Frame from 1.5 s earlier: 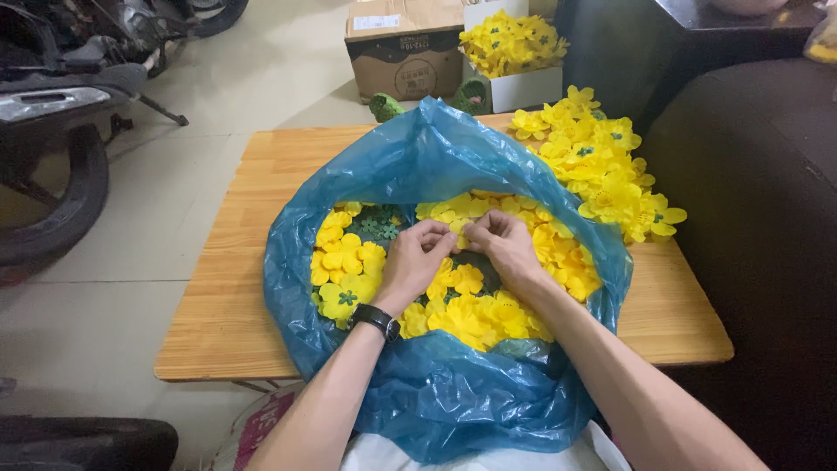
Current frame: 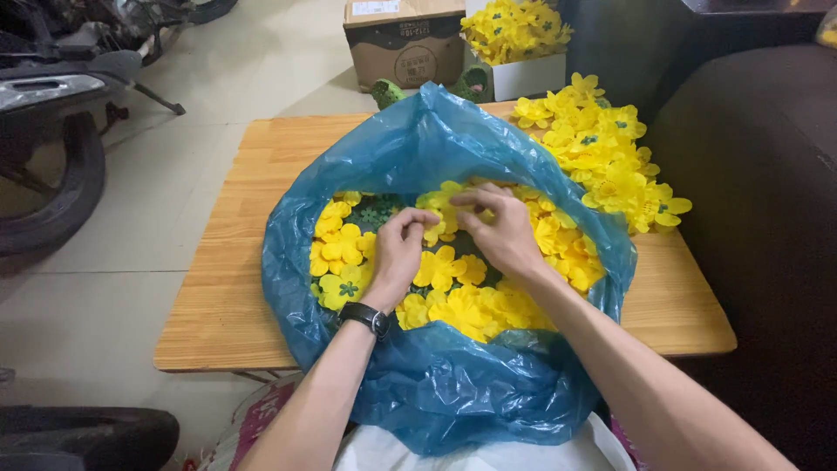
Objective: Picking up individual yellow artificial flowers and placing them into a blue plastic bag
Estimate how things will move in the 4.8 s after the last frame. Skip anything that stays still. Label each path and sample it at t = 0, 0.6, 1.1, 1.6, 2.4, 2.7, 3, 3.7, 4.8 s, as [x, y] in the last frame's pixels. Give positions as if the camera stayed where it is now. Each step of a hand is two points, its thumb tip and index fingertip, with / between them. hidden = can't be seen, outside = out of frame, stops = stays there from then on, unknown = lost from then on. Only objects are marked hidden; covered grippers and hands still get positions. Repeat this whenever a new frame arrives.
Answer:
left hand: [420, 224]/[438, 220] [454, 220]/[453, 202] [453, 221]/[454, 203] [435, 196]/[448, 201] [448, 223]/[448, 223] [447, 218]/[446, 217] [457, 215]/[450, 205] [452, 214]/[449, 214] [458, 217]/[449, 213]
right hand: [457, 215]/[449, 199] [459, 211]/[467, 198] [465, 203]/[469, 190] [455, 212]/[457, 198] [450, 215]/[464, 199] [457, 209]/[465, 196] [455, 217]/[468, 195] stops

